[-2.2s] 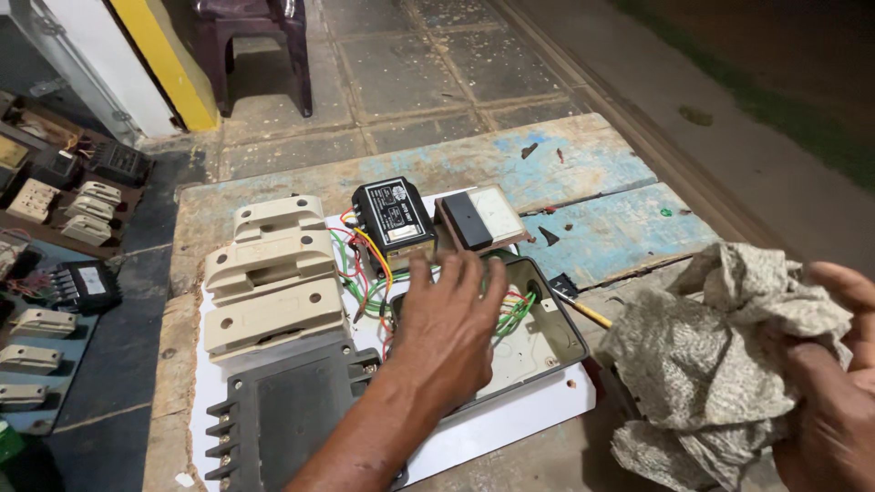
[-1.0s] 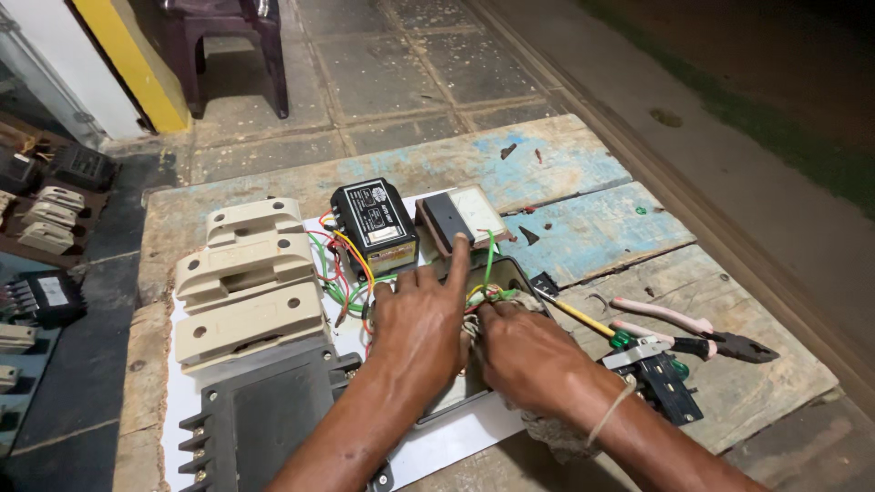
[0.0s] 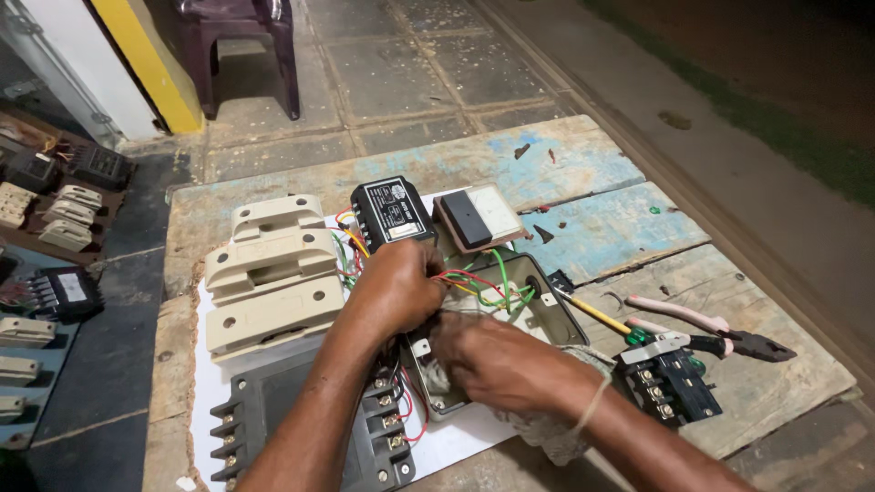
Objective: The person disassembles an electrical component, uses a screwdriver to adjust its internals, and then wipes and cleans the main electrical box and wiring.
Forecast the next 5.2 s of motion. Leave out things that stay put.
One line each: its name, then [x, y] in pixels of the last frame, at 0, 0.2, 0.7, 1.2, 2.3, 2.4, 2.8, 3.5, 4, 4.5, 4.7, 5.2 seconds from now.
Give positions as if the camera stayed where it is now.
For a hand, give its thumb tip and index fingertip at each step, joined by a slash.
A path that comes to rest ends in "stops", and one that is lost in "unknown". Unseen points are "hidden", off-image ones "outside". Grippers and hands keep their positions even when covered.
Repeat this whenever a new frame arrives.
grey-beige cloth rag: [547, 421] [513, 400] [557, 417] [515, 358] [621, 190] [599, 215] [491, 339] [491, 341] [617, 222] [598, 295] [555, 317] [494, 349]
bundle of red, green and yellow wires: [481, 286] [475, 285] [482, 284] [475, 274] [486, 284] [483, 283] [481, 286] [481, 289] [484, 287] [521, 296] [519, 292] [513, 284]
left hand: [436, 288]/[441, 273] [439, 287]/[442, 273] [444, 285]/[442, 273] [451, 283]/[448, 273] [433, 286]/[444, 275] [432, 288]/[443, 276] [430, 290]/[439, 276] [439, 295]/[451, 277] [442, 297]/[451, 281] [504, 324]/[512, 238] [493, 294]/[498, 263] [484, 261]/[483, 254]
right hand: [457, 374]/[438, 370] [483, 349]/[461, 339] [464, 384]/[462, 389] [509, 325]/[496, 323] [611, 235]/[626, 213] [609, 239]/[619, 216] [547, 376]/[522, 348] [517, 366]/[516, 356] [598, 178]/[591, 196] [596, 246]/[592, 242] [568, 312]/[554, 282] [499, 349]/[516, 341]

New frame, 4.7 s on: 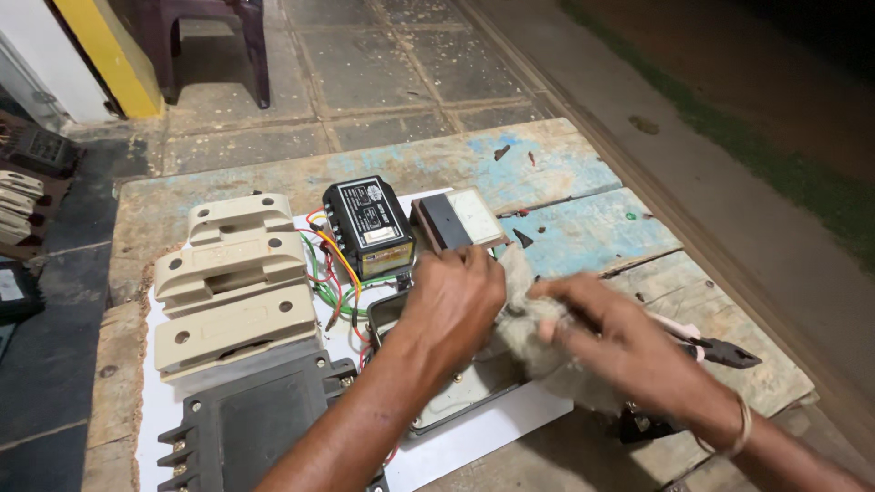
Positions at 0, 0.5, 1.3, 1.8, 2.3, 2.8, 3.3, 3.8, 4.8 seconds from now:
grey-beige cloth rag: [536, 335] [471, 366] [461, 372] [458, 367] [405, 359] [414, 391] [499, 313] [441, 382] [517, 372]
bundle of red, green and yellow wires: [499, 307] [493, 297] [471, 310] [472, 300] [440, 290] [448, 300] [423, 284] [440, 291] [445, 294]
left hand: [472, 308]/[478, 275] [463, 272]/[462, 264] [429, 356]/[448, 243] [429, 320]/[436, 257] [407, 302]/[397, 282] [393, 304]/[392, 282] [401, 301]/[391, 289] [410, 300]/[394, 290] [401, 298]/[394, 296]
right hand: [550, 330]/[535, 298] [476, 366]/[494, 356] [479, 371]/[481, 345] [476, 351]/[483, 342] [423, 346]/[428, 341] [412, 394]/[404, 370] [559, 330]/[523, 314] [467, 369]/[455, 340] [501, 372]/[487, 353]

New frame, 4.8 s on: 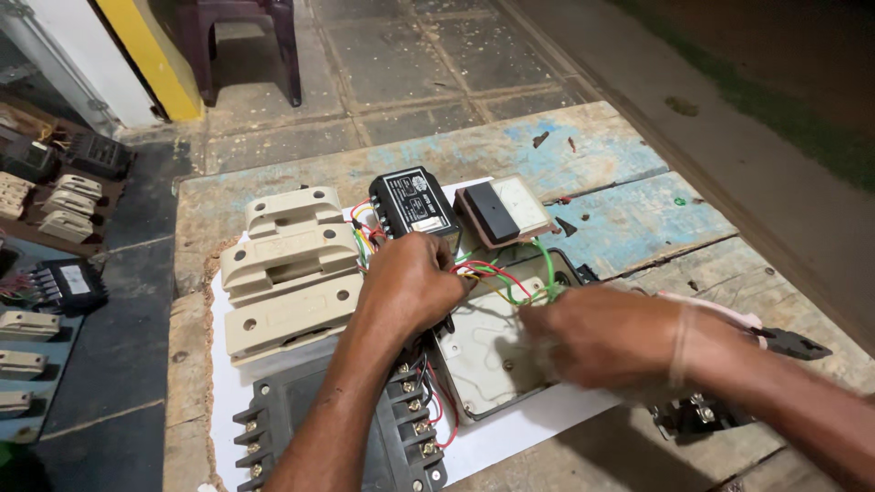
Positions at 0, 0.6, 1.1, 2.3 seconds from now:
grey-beige cloth rag: [574, 355] [557, 296] [575, 352] [550, 278]
right hand: [559, 355]/[542, 337] [529, 365]/[542, 356] [537, 362]/[543, 360] [489, 342]/[532, 301]

